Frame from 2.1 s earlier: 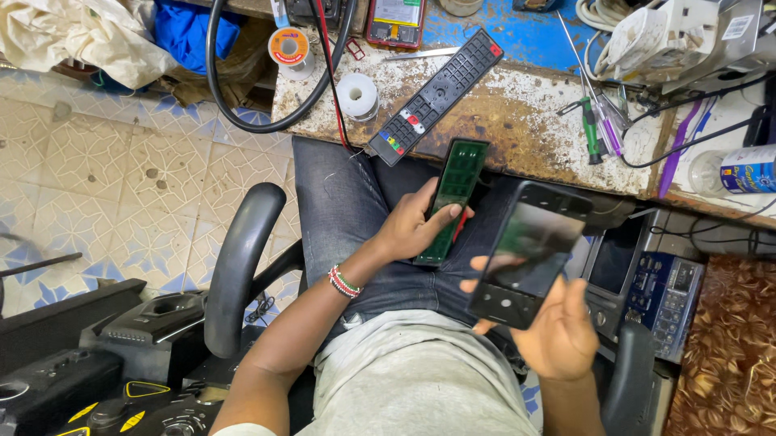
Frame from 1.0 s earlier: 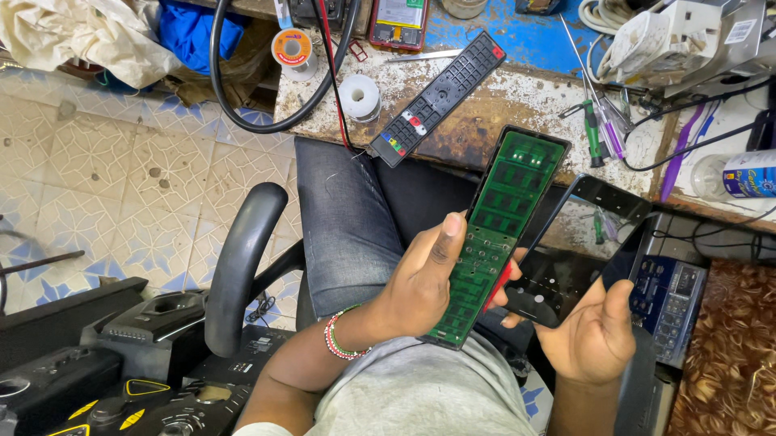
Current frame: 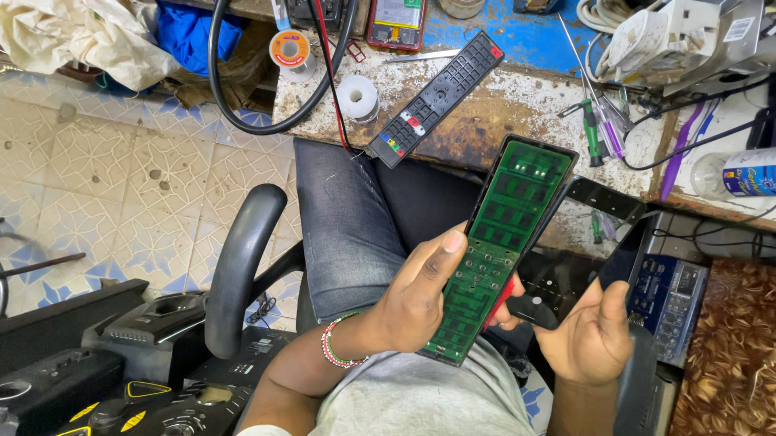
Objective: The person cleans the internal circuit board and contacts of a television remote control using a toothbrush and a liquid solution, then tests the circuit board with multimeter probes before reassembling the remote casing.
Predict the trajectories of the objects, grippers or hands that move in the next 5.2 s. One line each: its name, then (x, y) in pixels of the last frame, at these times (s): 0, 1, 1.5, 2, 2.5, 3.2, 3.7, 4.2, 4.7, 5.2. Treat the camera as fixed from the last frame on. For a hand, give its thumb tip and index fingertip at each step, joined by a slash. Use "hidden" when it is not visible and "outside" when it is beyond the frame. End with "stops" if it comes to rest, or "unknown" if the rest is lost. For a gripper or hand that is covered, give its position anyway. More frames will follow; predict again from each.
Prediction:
remote body with green circuit board: (500, 248) (499, 267) (498, 263) (498, 257) (510, 256) (498, 256) (472, 206) hidden hidden hidden
black smartphone: (577, 252) (582, 253) (580, 252) (578, 251) (578, 256) (579, 252) (576, 252) (471, 277) (459, 284) (450, 278)
left hand: (461, 236)/(513, 259) (465, 255)/(510, 291) (469, 255)/(513, 275) (482, 279)/(509, 266) (493, 267)/(506, 288) (478, 263)/(509, 282) (450, 229)/(475, 193) (442, 221)/(453, 214) (432, 228)/(451, 213) (433, 226)/(452, 211)
right hand: (623, 284)/(532, 272) (620, 283)/(541, 269) (620, 281)/(547, 258) (620, 281)/(549, 250) (617, 281)/(544, 251) (617, 282)/(540, 259) (622, 283)/(552, 248) (511, 296)/(450, 272) (498, 312)/(439, 285) (486, 298)/(433, 274)

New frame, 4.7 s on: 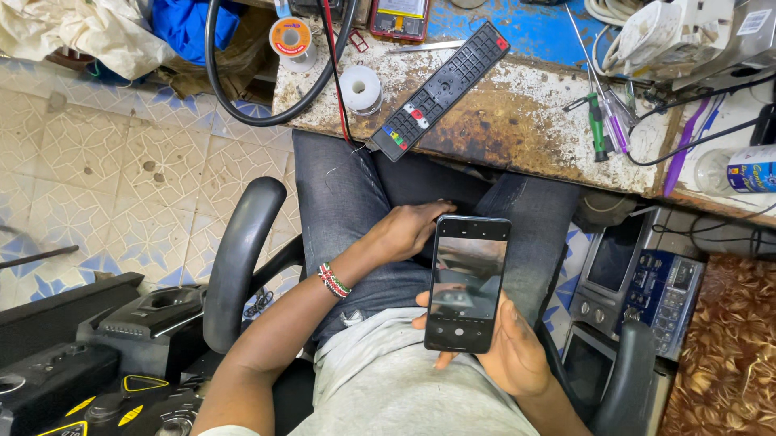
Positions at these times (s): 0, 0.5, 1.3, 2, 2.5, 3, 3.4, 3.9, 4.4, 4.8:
remote body with green circuit board: hidden hidden (477, 152) (521, 87) stops
black smartphone: (467, 283) (456, 277) (569, 160) (564, 127) stops
multimeter probe with red lead: hidden hidden hidden hidden hidden hidden hidden hidden (434, 303) (539, 301)
multimeter probe with black lead: hidden hidden hidden hidden hidden hidden hidden hidden (441, 310) (542, 311)
left hand: (435, 225)/(454, 209) (436, 223)/(455, 208) (478, 154)/(473, 114) (525, 100)/(512, 69) unknown
right hand: (506, 312)/(444, 284) (493, 298)/(438, 272) (606, 163)/(578, 167) (600, 193)/(605, 174) (679, 205)/(663, 214) outside (315, 84)/(341, 8) (346, 187)/(327, 177) (436, 301)/(426, 303) (524, 285)/(510, 253)

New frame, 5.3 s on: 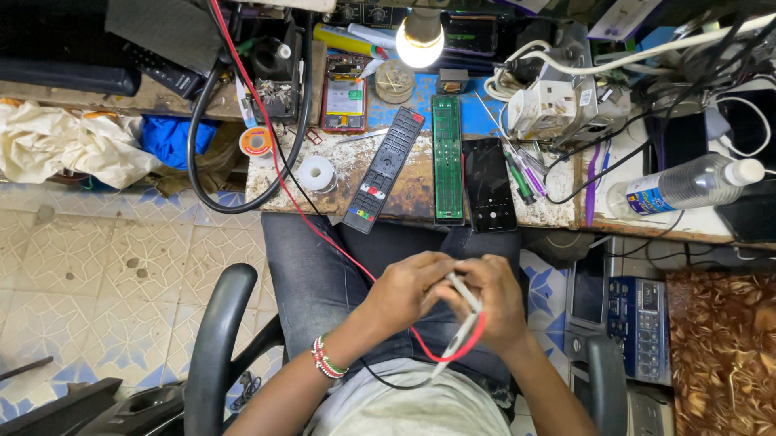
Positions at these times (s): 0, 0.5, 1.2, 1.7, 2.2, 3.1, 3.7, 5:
multimeter probe with red lead: (464, 294) (404, 247) (402, 250) (399, 252) (397, 250) (397, 254) (394, 253) (400, 258)
multimeter probe with black lead: (458, 337) (504, 268) (470, 263) (469, 264) (471, 263) (470, 267) stops
left hand: (452, 278)/(464, 261) (441, 228)/(441, 213) (433, 226)/(433, 213) (429, 225)/(431, 213) (433, 228)/(431, 214) stops
right hand: (442, 295)/(463, 266) (476, 234)/(488, 230) (451, 233)/(461, 231) (452, 236)/(460, 233) (451, 235)/(460, 232) (453, 239)/(459, 235) stops

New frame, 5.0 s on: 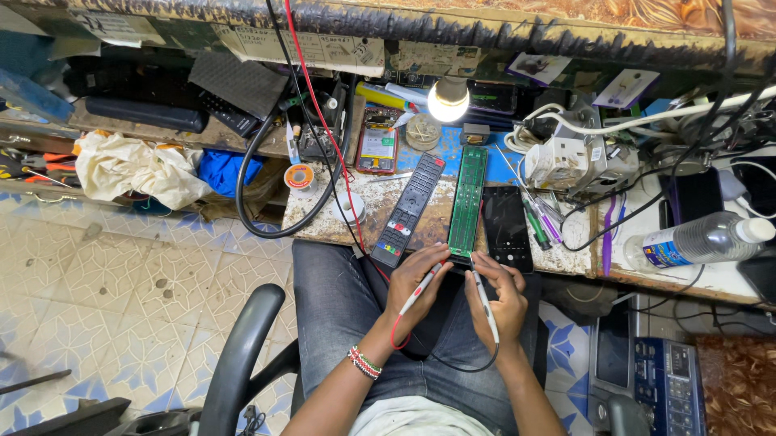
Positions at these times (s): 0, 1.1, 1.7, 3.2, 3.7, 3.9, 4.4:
remote body with green circuit board: (466, 203) (466, 203) (465, 226) (433, 285) (437, 288) (427, 273) (417, 263)
multimeter probe with red lead: (421, 287) (426, 273) (409, 278) (378, 326) (379, 325) (368, 321) (372, 324)
multimeter probe with black lead: (485, 304) (486, 293) (518, 319) (531, 380) (532, 373) (530, 378) (495, 387)
left hand: (452, 266)/(452, 252) (443, 248)/(445, 230) (451, 266)/(441, 253) (414, 281)/(457, 279) (411, 277)/(455, 281) (404, 276)/(454, 257) (409, 284)/(450, 250)
right hand: (468, 273)/(475, 272) (478, 263)/(479, 253) (488, 293)/(504, 271) (484, 347)/(479, 336) (488, 335)/(476, 329) (474, 382)/(468, 331) (474, 353)/(463, 336)

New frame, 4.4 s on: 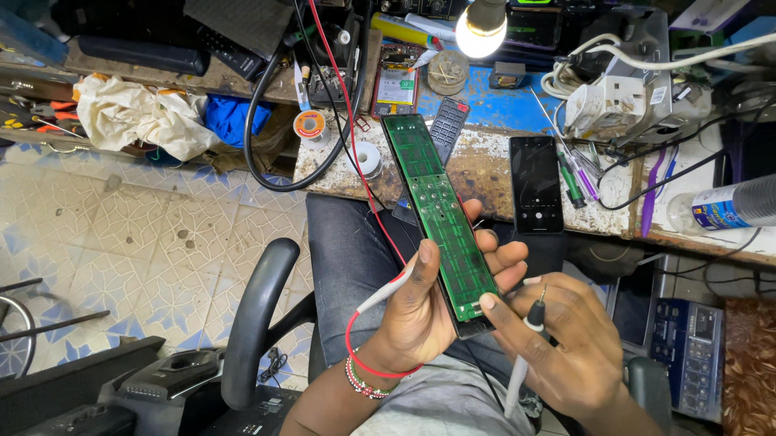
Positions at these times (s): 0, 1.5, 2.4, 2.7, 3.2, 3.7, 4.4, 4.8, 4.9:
remote body with green circuit board: (439, 223) (474, 165) stops
multimeter probe with red lead: (388, 288) (413, 257) (422, 254) (420, 255) (421, 256) (423, 258) stops
multimeter probe with black lead: (523, 360) (511, 264) (512, 262) (514, 263) (515, 263) stops
left hand: (430, 247)/(478, 208) (452, 232)/(453, 214) (459, 228)/(452, 225) (457, 227)/(450, 224) (459, 230)/(452, 226) (458, 233)/(452, 230) stops
right hand: (500, 322)/(489, 305) (485, 238)/(493, 225) (483, 237)/(490, 230) (484, 239)/(492, 232) stops

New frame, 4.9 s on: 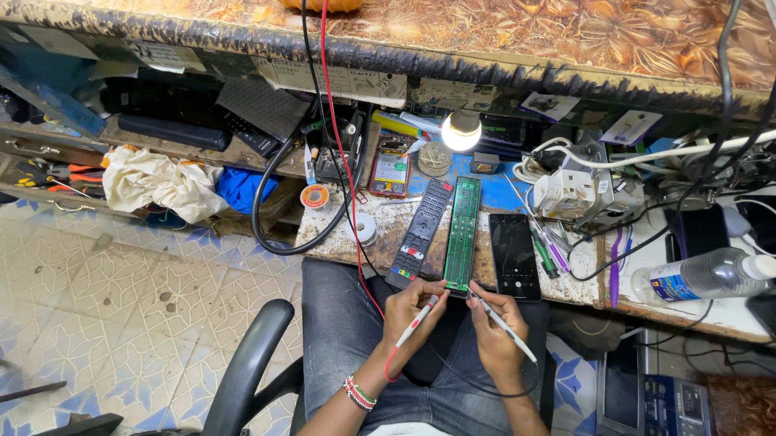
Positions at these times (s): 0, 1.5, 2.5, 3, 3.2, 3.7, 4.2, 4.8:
remote body with green circuit board: (461, 236) (461, 236) (461, 236) (461, 236) (461, 236) (459, 233) (465, 252) (453, 255)
multimeter probe with red lead: (417, 320) (416, 315) (416, 313) (417, 312) (418, 313) (411, 308) (396, 288) (408, 298)
multimeter probe with black lead: (504, 327) (508, 322) (510, 326) (509, 325) (509, 325) (496, 326) (490, 343) (508, 364)
left hand: (448, 296)/(442, 295) (448, 291)/(442, 290) (447, 289)/(444, 287) (446, 290)/(444, 288) (446, 290)/(444, 287) (438, 275)/(441, 273) (435, 259)/(442, 268) (468, 278)/(441, 261)
right hand: (475, 302)/(477, 293) (477, 299)/(480, 294) (476, 298)/(481, 291) (476, 298)/(481, 291) (476, 298)/(481, 291) (483, 292)/(482, 283) (459, 313)/(467, 304) (469, 337)/(465, 316)

